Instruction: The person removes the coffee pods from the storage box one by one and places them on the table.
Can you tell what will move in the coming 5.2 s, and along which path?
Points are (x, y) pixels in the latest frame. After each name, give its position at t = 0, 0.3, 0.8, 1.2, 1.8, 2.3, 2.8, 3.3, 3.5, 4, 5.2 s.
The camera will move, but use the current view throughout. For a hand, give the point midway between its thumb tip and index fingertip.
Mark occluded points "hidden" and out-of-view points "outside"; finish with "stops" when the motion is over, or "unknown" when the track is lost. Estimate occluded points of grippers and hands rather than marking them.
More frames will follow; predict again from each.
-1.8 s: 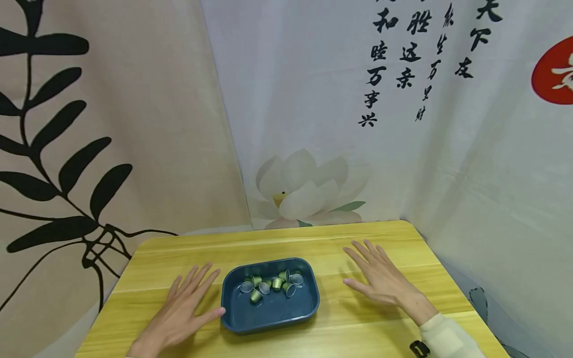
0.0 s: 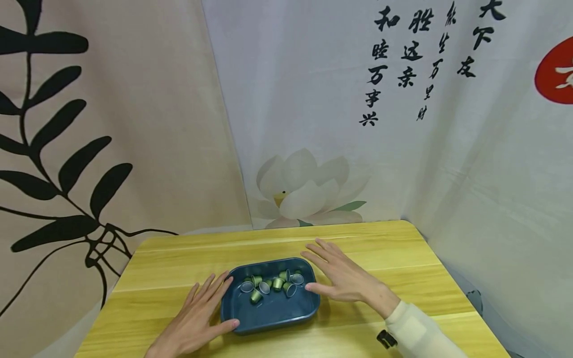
green coffee pod: (289, 288) (289, 288) (289, 288) (289, 288) (289, 288) (289, 290) (289, 293) (288, 295) (288, 292) (287, 287) (299, 275)
right hand: (298, 268) (289, 272) (281, 282) (279, 288) (280, 292) (280, 294) (280, 296) (277, 295) (277, 292) (278, 287) (290, 276)

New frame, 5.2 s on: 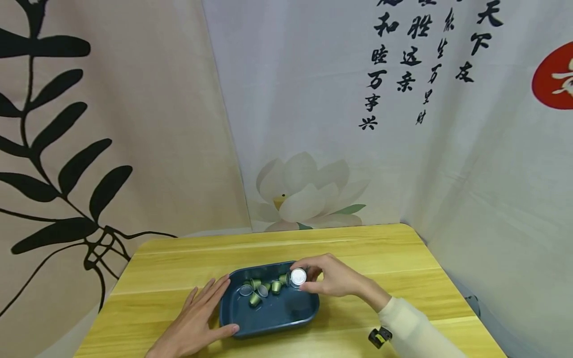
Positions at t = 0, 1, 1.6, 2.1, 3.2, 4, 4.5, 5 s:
green coffee pod: (298, 277) (331, 269) (333, 272) (333, 277) stops
right hand: (290, 279) (322, 272) (324, 275) (325, 280) (325, 283) (323, 277) (318, 266) (300, 265)

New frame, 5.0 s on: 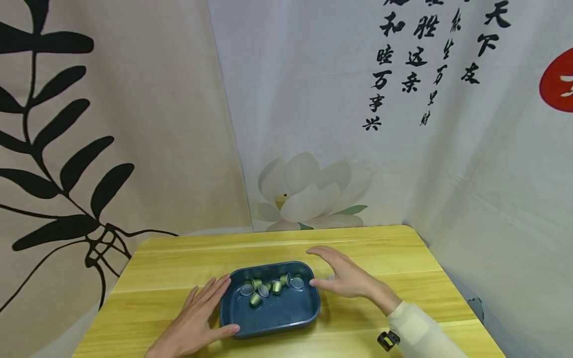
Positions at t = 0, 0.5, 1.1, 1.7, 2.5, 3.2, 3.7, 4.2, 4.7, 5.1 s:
green coffee pod: (277, 287) (277, 287) (277, 287) (278, 290) (280, 298) (283, 289) (283, 283) (289, 278) (301, 275) (316, 271)
right hand: (302, 265) (285, 275) (273, 288) (271, 293) (274, 301) (272, 291) (273, 286) (281, 280) (293, 277) (309, 274)

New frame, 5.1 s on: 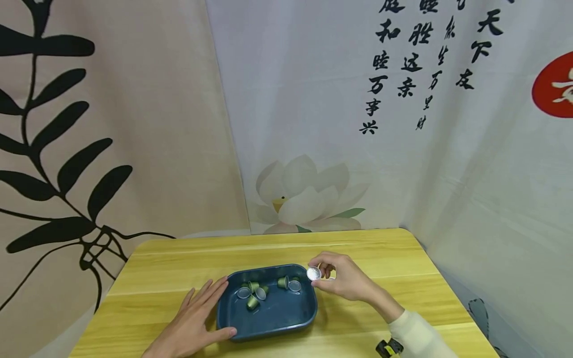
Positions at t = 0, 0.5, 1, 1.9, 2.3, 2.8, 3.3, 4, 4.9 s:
green coffee pod: (313, 273) (331, 273) (344, 273) (348, 275) (348, 279) (346, 280) (346, 282) (346, 281) (342, 278)
right hand: (306, 277) (321, 275) (335, 275) (339, 277) (338, 281) (337, 283) (336, 284) (336, 283) (335, 276)

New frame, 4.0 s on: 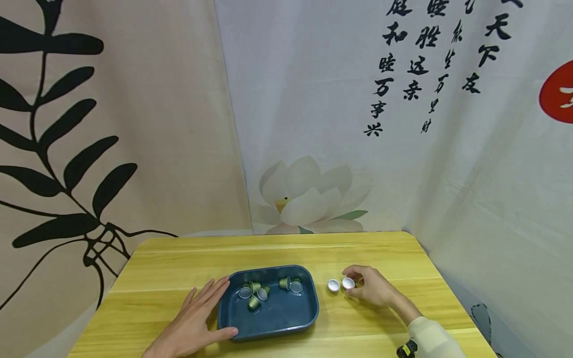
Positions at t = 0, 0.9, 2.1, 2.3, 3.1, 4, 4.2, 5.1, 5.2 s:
right hand: (338, 284) (337, 278) (327, 267) (321, 267) (293, 273) (277, 277) (275, 278) (274, 287) (274, 288)

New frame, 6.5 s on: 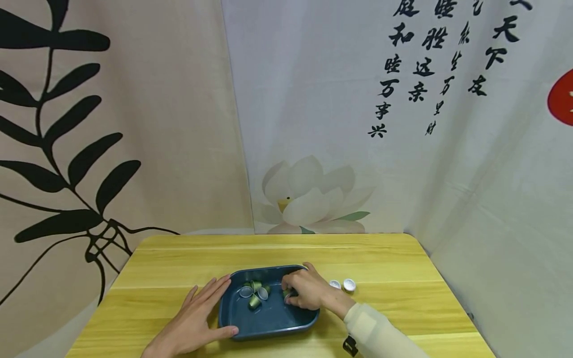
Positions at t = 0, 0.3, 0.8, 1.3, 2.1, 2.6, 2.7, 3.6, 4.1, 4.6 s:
green coffee pod: (288, 292) (288, 292) (290, 288) (298, 277) (311, 274) (317, 268) (320, 268) (354, 266) (364, 268) (365, 272)
right hand: (280, 297) (279, 296) (280, 287) (288, 275) (298, 272) (306, 267) (308, 267) (344, 269) (353, 269) (355, 272)

